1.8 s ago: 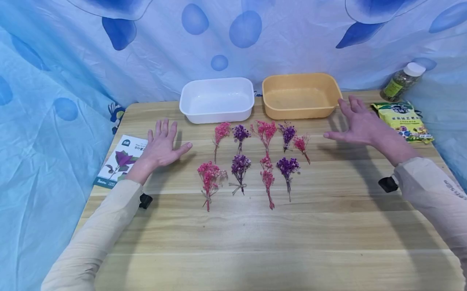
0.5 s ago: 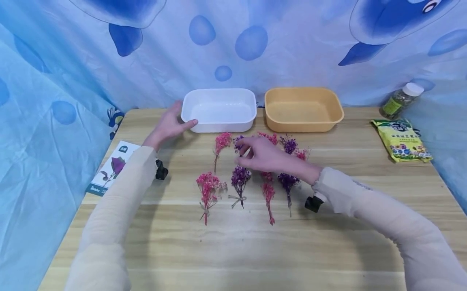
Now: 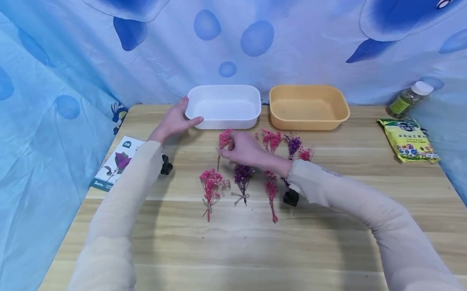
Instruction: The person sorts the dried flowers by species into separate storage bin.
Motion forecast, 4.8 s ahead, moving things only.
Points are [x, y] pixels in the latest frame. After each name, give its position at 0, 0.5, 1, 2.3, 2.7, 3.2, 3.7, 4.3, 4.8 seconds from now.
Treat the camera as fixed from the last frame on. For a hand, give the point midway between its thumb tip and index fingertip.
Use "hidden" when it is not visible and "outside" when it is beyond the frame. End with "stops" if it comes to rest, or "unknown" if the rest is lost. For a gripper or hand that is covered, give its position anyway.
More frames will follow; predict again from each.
pink dried flower sprig: [224, 141] [222, 140] [222, 141] [216, 137] [220, 124] [220, 110] [216, 110] [210, 119] [210, 119]
right hand: [217, 146] [211, 147] [214, 148] [219, 140] [228, 124] [229, 109] [223, 109] [218, 114] [239, 107]

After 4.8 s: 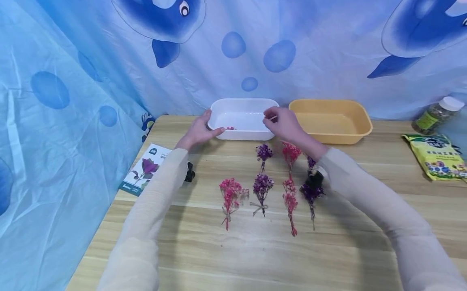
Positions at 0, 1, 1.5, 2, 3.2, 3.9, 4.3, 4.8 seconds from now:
bushy pink dried flower bunch: [291, 154] [291, 154] [291, 153] [293, 150] [289, 133] [262, 111] [247, 110] [238, 116]
right hand: [260, 118] [285, 160] [289, 158] [291, 154] [288, 139] [264, 116] [250, 113] [244, 120]

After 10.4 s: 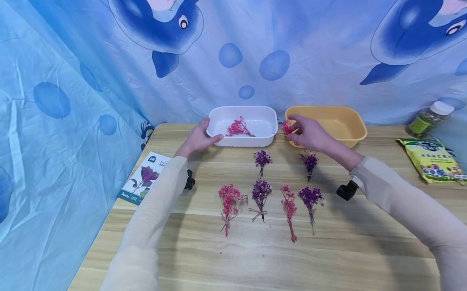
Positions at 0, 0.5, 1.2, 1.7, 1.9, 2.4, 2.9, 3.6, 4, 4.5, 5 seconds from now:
small pink dried flower bunch: [288, 128] [267, 115] [254, 114] [249, 128] stops
pink dried flower bunch with twine bow: [229, 199] [229, 199] [229, 199] [229, 199] [229, 199] [229, 199] [225, 196] [219, 192] [218, 191] [223, 182] [232, 154]
right hand: [285, 125] [264, 114] [253, 113] [253, 112] [245, 128] [230, 204] [219, 198] [219, 198] [221, 191] [223, 181] [232, 152]

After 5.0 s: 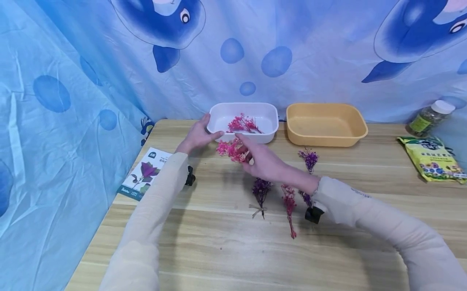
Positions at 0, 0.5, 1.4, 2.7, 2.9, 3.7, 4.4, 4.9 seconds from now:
pink dried flower bunch with twine bow: [233, 151] [240, 130] [238, 122] stops
slender pink dried flower bunch: [290, 203] [290, 203] [290, 203] [290, 203] [290, 203] [293, 202] [291, 202] [300, 195]
right hand: [234, 150] [241, 129] [239, 114] [282, 161] [289, 184] [285, 205] [287, 205] [295, 201]

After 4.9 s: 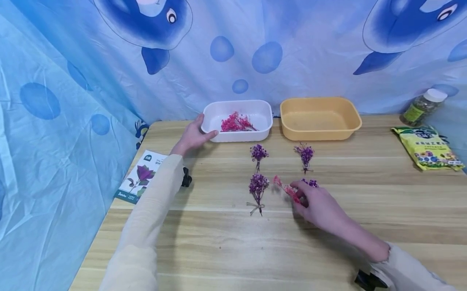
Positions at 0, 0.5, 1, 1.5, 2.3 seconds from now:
slender pink dried flower bunch: [291, 192] [293, 175] [291, 157] [279, 131] [251, 103]
right hand: [290, 197] [291, 179] [289, 161] [276, 134] [251, 106]

